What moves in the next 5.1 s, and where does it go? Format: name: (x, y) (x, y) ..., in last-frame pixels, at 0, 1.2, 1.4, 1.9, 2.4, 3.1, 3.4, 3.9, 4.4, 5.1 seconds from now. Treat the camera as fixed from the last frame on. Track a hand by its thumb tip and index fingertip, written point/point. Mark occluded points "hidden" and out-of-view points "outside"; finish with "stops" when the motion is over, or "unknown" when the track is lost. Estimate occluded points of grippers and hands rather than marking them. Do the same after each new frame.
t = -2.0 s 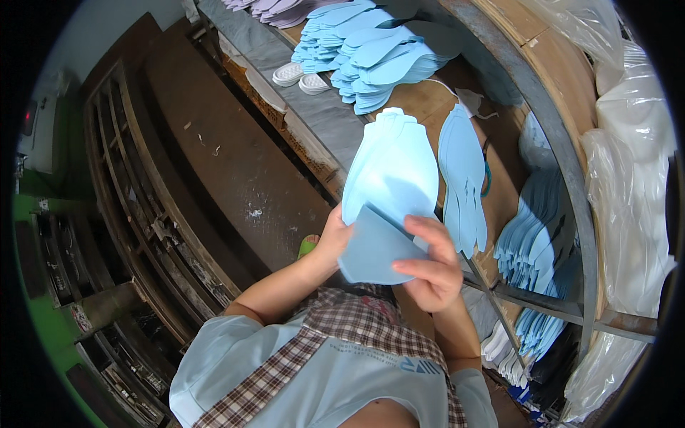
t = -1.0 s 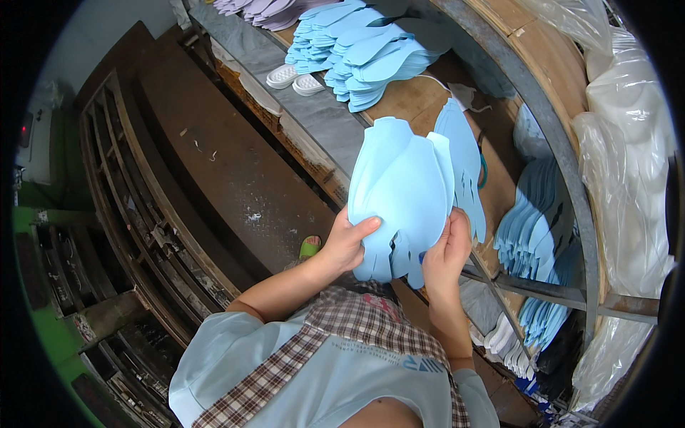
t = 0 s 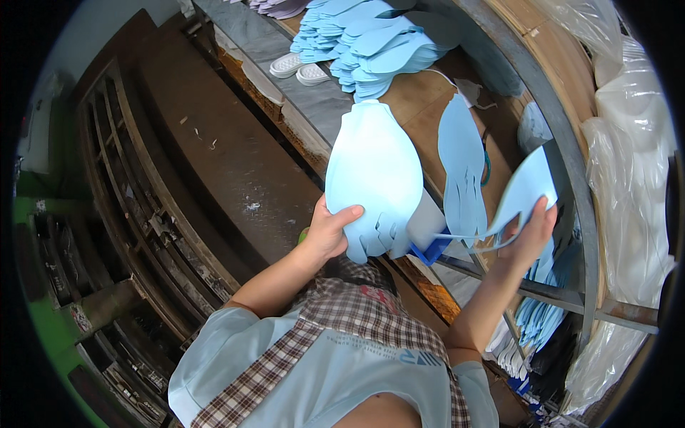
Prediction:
stack of light blue shoe cutouts: (374, 179) (392, 184) (392, 184) (395, 187) (396, 186) (405, 195) (392, 195) (370, 182) (364, 175) (389, 175)
light blue shoe cutout: (520, 198) (467, 165) (467, 165) (467, 165) (467, 165) (467, 165) (467, 165) (467, 165) hidden hidden
light blue shoe cutout: hidden hidden hidden hidden hidden (466, 171) (450, 175) (493, 210) (461, 163) (469, 163)
left hand: (362, 208)/(362, 181) (375, 225)/(376, 191) (374, 226)/(376, 193) (377, 230)/(377, 195) (378, 228)/(380, 191) (391, 230)/(391, 196) (379, 222)/(381, 195) (358, 207)/(362, 181) (347, 213)/(347, 183) (373, 222)/(375, 188)
right hand: (540, 196)/(533, 192) (408, 246)/(423, 233) (400, 260)/(423, 239) (405, 242)/(412, 231) (444, 247)/(426, 226) (461, 212)/(468, 191) (436, 206)/(454, 182) (518, 222)/(533, 209) (480, 143)/(488, 130) (420, 228)/(418, 228)

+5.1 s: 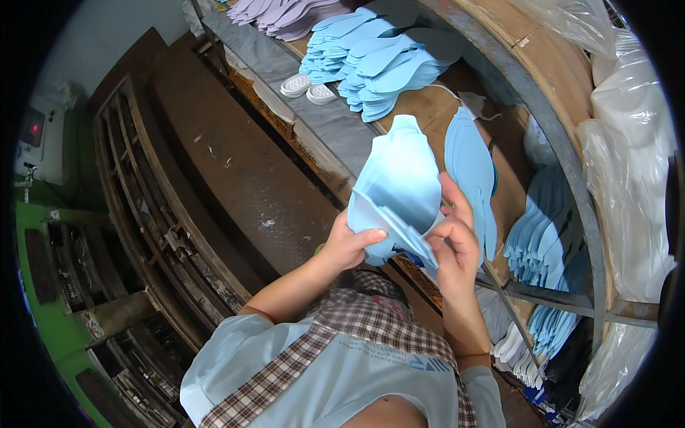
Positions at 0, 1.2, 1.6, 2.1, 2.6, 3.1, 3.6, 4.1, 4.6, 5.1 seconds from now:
stack of light blue shoe cutouts: (396, 190) (401, 201) (394, 205) (393, 201) (387, 206) (390, 200) (374, 184) (387, 187) stops
light blue shoe cutout: hidden hidden hidden hidden (464, 186) (490, 201) (531, 203) (469, 184) stops
left hand: (382, 235)/(384, 203) (383, 229)/(381, 201) (376, 224)/(381, 199) (364, 214)/(375, 193) (368, 226)/(386, 200) (375, 222)/(384, 196) (360, 208)/(365, 188) (377, 215)/(378, 190) (379, 227)/(377, 196) (384, 229)/(382, 198)
right hand: (426, 240)/(424, 240) (456, 203)/(447, 197) (450, 199)/(441, 196) (442, 212)/(437, 208) (431, 229)/(432, 221) (470, 220)/(474, 213) (546, 199)/(540, 196) (451, 194)/(456, 176) (397, 235)/(419, 222) (398, 260)/(410, 258)

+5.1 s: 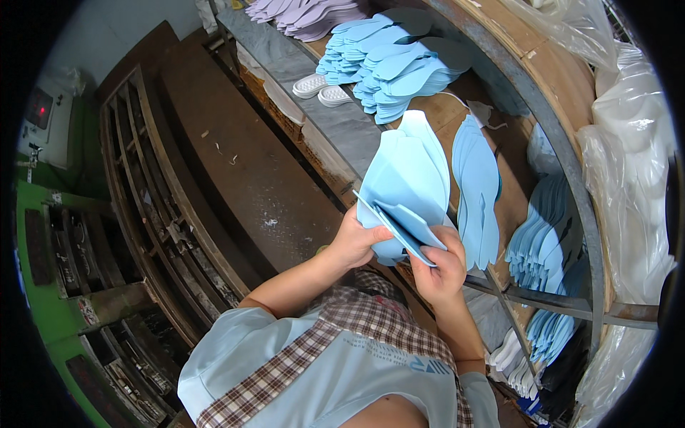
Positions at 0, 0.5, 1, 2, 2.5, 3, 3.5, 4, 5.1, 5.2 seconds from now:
stack of light blue shoe cutouts: (404, 185) (402, 186) (402, 188) (417, 203) (414, 202) (394, 192) (377, 175) (406, 187) (460, 236) (458, 242)
light blue shoe cutout: hidden hidden hidden (455, 177) (461, 189) (471, 201) (485, 178) (467, 185) stops
left hand: (394, 225)/(393, 196) (392, 229)/(393, 197) (389, 229)/(393, 194) (397, 226)/(404, 204) (392, 224)/(404, 205) (371, 214)/(385, 194) (357, 218)/(362, 200) (380, 246)/(385, 227) (430, 238)/(433, 190) (439, 242)/(444, 206)
right hand: (408, 254)/(420, 252) (418, 241)/(422, 228) (457, 236)/(426, 220) (460, 207)/(462, 195) (464, 216)/(464, 207) (492, 216)/(487, 209) (508, 166)/(509, 165) (452, 213)/(451, 193) (423, 294)/(456, 259) (427, 297)/(457, 260)

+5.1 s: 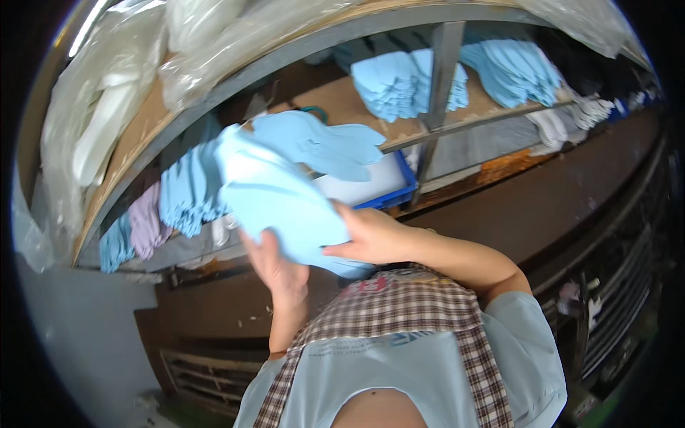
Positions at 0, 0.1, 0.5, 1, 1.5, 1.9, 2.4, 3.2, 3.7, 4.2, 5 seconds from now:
stack of light blue shoe cutouts: (287, 203) (293, 205) (289, 213) (275, 215) (276, 223) (285, 226) (287, 229) (281, 235) (285, 227) (280, 202) (277, 135)
stack of light blue shoe cutouts: hidden hidden hidden hidden hidden hidden hidden hidden (504, 48) (531, 99) (474, 187)
left hand: (257, 244)/(244, 216) (269, 234)/(268, 204) (280, 241)/(279, 219) (304, 236)/(265, 227) (290, 243)/(291, 228) (302, 244)/(300, 231) (303, 245)/(301, 237) (293, 251)/(291, 241) (295, 242)/(295, 232) (283, 220)/(278, 211) (272, 128)/(263, 124)
right hand: (330, 255)/(323, 205) (329, 256)/(323, 204) (318, 236)/(314, 209) (328, 218)/(331, 187) (435, 48)/(440, 42) (432, 40)/(426, 32) (438, 35)/(434, 29) (427, 19)/(429, 21) outside/(463, 3) (562, 111)/(546, 100) (508, 210)/(496, 188)

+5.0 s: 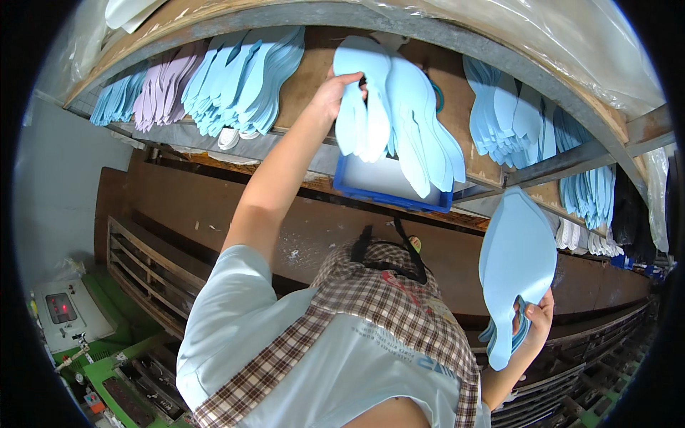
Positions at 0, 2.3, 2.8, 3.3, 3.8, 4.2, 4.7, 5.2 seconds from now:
stack of light blue shoe cutouts: (362, 83) (306, 108) stops
stack of light blue shoe cutouts: (517, 267) (309, 181) (283, 190) (288, 188) (296, 178) (309, 184) (298, 189) (294, 191)
light blue shoe cutout: hidden (417, 154) (379, 94) (350, 85) (322, 89) (322, 89) (341, 91) (342, 90)
left hand: (362, 74)/(352, 62) (313, 212)/(316, 188) (291, 224)/(290, 202) (298, 226)/(294, 198) (314, 222)/(305, 184) (318, 224)/(310, 191) (308, 226)/(297, 199) (303, 227)/(292, 200)
right hand: (529, 306)/(530, 279) (445, 172)/(451, 157) (404, 95)/(403, 84) (357, 98)/(370, 86) (320, 170)/(314, 138) (332, 179)/(328, 154) (349, 108)/(369, 93) (355, 91)/(356, 70)

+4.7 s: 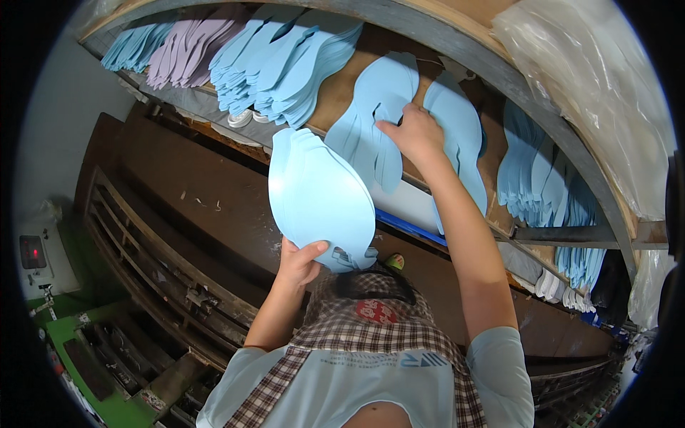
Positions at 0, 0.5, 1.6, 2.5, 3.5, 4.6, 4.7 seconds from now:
stack of light blue shoe cutouts: (321, 200) (316, 201) (324, 201) (322, 202) (318, 202) (339, 198) (339, 197)
light blue shoe cutout: (383, 105) (390, 107) (463, 137) (467, 142) (387, 123) (426, 154) (426, 154)
left hand: (325, 243)/(317, 209) (320, 243)/(311, 209) (326, 242)/(317, 210) (327, 245)/(320, 214) (322, 245)/(314, 210) (343, 254)/(335, 211) (346, 252)/(337, 206)
right hand: (387, 125)/(410, 115) (404, 112)/(410, 90) (477, 139)/(480, 124) (488, 143)/(487, 129) (376, 149)/(401, 129) (426, 165)/(426, 142) (382, 213)/(387, 171)

